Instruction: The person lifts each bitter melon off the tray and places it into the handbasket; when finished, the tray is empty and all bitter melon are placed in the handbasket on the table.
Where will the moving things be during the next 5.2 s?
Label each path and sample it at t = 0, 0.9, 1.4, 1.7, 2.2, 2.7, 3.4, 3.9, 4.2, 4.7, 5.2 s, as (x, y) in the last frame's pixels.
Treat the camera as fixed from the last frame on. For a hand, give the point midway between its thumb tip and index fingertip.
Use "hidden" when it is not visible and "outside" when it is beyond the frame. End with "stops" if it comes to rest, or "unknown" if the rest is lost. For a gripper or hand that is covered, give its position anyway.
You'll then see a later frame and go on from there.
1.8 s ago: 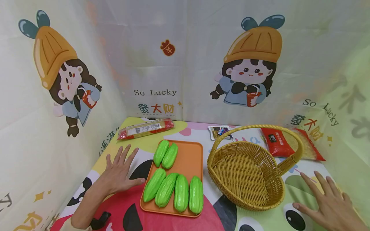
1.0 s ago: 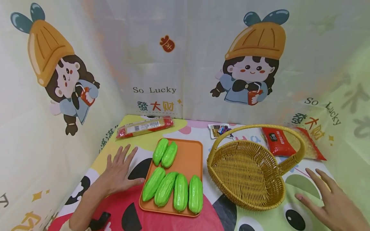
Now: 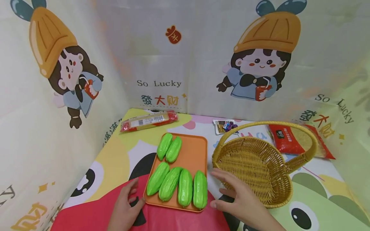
green bitter melon: (200, 190) (199, 189) (196, 191) (195, 191) (196, 191) (205, 189) (244, 165) (234, 166) (232, 168) stops
right hand: (212, 188) (197, 183) (193, 184) (192, 184) (193, 184) (205, 181) (246, 159) (235, 160) stops

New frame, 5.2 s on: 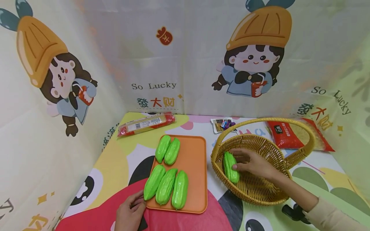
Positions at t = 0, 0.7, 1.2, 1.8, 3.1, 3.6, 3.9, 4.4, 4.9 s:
green bitter melon: (180, 190) (180, 190) (179, 190) (179, 190) (213, 177) (248, 164) (251, 167) (246, 170) (245, 171)
right hand: (232, 160) (201, 176) (180, 182) (178, 184) (216, 172) (251, 159) (252, 162) (246, 165) (244, 166)

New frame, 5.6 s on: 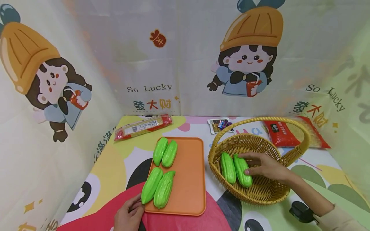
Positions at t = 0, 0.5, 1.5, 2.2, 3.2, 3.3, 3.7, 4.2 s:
green bitter melon: (164, 190) (164, 190) (164, 190) (163, 190) (167, 192) (170, 190) (190, 189) (229, 185)
right hand: (242, 165) (242, 162) (166, 185) (161, 184) (165, 186) (169, 185) (191, 184) (233, 180)

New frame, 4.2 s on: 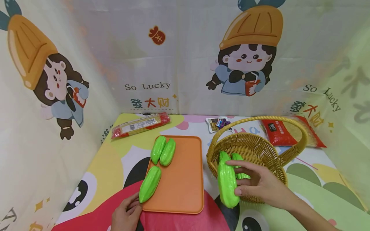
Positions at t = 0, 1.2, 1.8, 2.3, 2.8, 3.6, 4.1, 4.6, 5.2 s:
green bitter melon: (228, 183) (257, 169) (256, 173) stops
right hand: (232, 178) (256, 166) (254, 168) (251, 169) (251, 168) (245, 163) (194, 173) (155, 179) (147, 177)

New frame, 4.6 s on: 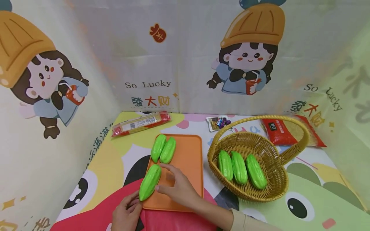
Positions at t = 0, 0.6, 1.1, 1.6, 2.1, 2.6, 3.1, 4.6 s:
green bitter melon: (150, 182) (149, 182) (149, 183) (149, 184) (150, 186) (168, 185) (210, 180) (238, 166)
right hand: (155, 178) (147, 176) (145, 177) (145, 179) (148, 180) (168, 177) (212, 173) (237, 161)

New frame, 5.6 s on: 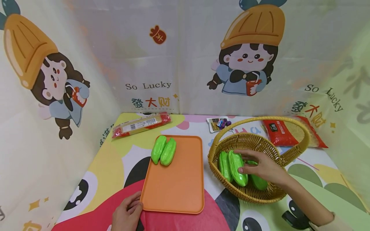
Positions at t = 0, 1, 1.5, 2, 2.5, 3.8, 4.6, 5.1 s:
green bitter melon: (168, 152) (168, 152) (168, 152) (168, 152) (167, 152) (167, 153) (204, 180) (257, 177)
right hand: (237, 162) (236, 160) (214, 164) (174, 152) (169, 144) (166, 146) (207, 172) (260, 170)

